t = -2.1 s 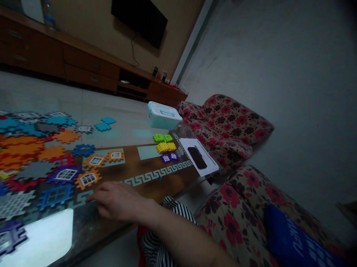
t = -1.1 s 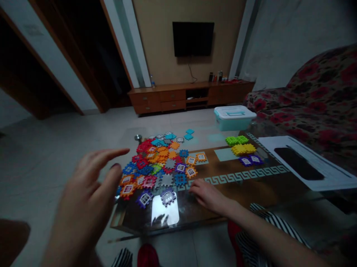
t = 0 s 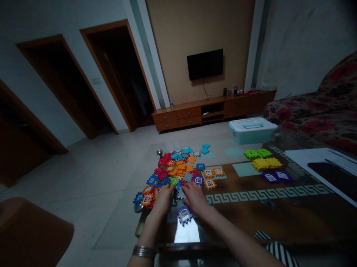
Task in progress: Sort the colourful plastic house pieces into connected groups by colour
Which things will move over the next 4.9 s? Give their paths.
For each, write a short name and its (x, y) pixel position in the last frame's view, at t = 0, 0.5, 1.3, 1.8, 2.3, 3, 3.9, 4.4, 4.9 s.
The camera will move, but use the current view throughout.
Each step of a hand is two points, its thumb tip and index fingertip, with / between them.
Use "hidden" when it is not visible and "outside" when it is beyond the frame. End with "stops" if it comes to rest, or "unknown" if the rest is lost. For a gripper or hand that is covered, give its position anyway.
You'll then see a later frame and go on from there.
purple window piece: (185, 216) (185, 216) (185, 216) (185, 216) (183, 215) (193, 208) (278, 168) stops
purple window piece: (166, 209) (166, 209) (166, 209) hidden hidden (162, 196) (262, 169) (261, 171) (266, 171)
grey square piece: (188, 177) (197, 181) (214, 189) (233, 197) (235, 196) stops
right hand: (184, 200)/(182, 190) (192, 192)/(187, 183) (214, 184)/(209, 183) (232, 189)/(227, 186) (188, 223)/(179, 211) (197, 209)/(195, 207) (290, 167)/(289, 166) (286, 168)/(283, 167) (284, 177)/(281, 164)

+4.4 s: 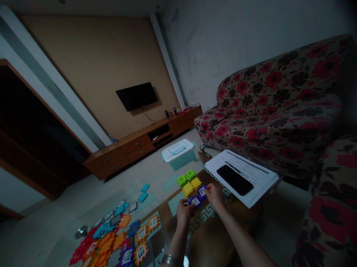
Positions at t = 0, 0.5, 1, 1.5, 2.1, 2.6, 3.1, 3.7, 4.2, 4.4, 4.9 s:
purple window piece: (203, 192) (203, 194) (206, 200) (206, 200) (206, 200) (206, 200) (206, 200) (206, 200) hidden hidden hidden
purple window piece: (127, 257) (127, 257) (127, 257) (127, 257) outside (140, 251) (148, 250) (174, 230) (205, 196) (205, 195) (207, 198)
left hand: (195, 203)/(189, 201) (196, 208)/(189, 196) (187, 228)/(181, 209) outside outside (128, 264)/(131, 258) outside outside (145, 266)/(149, 250) outside/(162, 251) outside
right hand: (207, 190)/(206, 190) (208, 200)/(205, 186) (204, 198)/(197, 190) outside/(132, 257) outside/(122, 260) (136, 259)/(137, 246) (143, 261)/(144, 245) (171, 235)/(171, 227) (202, 197)/(207, 194) (201, 195)/(206, 192) outside/(155, 264)

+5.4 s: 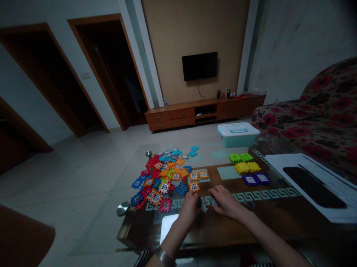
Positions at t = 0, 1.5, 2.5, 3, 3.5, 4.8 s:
grey square piece: hidden hidden hidden hidden (204, 187) (271, 193)
left hand: (199, 212)/(201, 201) (202, 214)/(201, 198) (200, 212)/(203, 203) (201, 209)/(207, 208) (195, 209)/(201, 205) (257, 203)/(260, 198)
right hand: (217, 205)/(209, 195) (219, 201)/(205, 185) (180, 173)/(179, 168) unknown

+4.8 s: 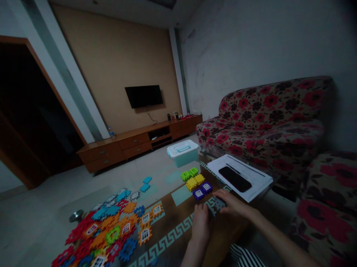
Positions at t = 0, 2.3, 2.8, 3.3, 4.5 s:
grey square piece: (216, 204) hidden hidden hidden (212, 210)
grey and white window piece: (135, 195) hidden (126, 189) hidden hidden
grey and white window piece: hidden hidden hidden (111, 202) (167, 190)
left hand: (208, 222)/(210, 214) (94, 246)/(102, 232) (113, 206)/(110, 203) (109, 206)/(111, 201) (162, 192)/(162, 186)

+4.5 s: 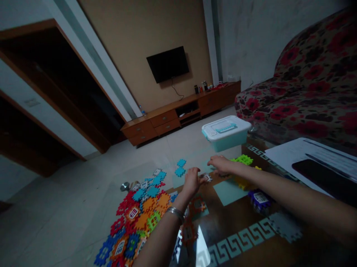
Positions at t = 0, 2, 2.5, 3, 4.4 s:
left hand: (199, 180)/(199, 173) (203, 174)/(203, 170) (205, 173)/(204, 169) (210, 181)/(210, 171) (181, 180)/(178, 174)

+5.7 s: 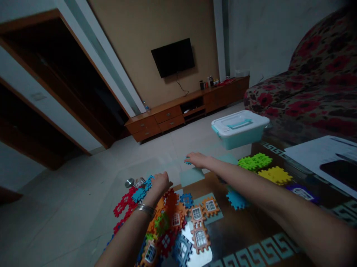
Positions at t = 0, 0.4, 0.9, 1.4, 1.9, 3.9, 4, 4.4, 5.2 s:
light blue square piece: (188, 161) (204, 166) (233, 176) (243, 189) (247, 190) (247, 190) (247, 190) hidden hidden
light blue square piece: (167, 184) (168, 185) (170, 186) hidden hidden (143, 200) (144, 201) (224, 184) (243, 188)
light blue square piece: hidden hidden hidden hidden hidden hidden hidden (139, 198) (234, 191)
left hand: (171, 183)/(168, 179) (167, 191)/(170, 182) (165, 187)/(169, 179) unknown

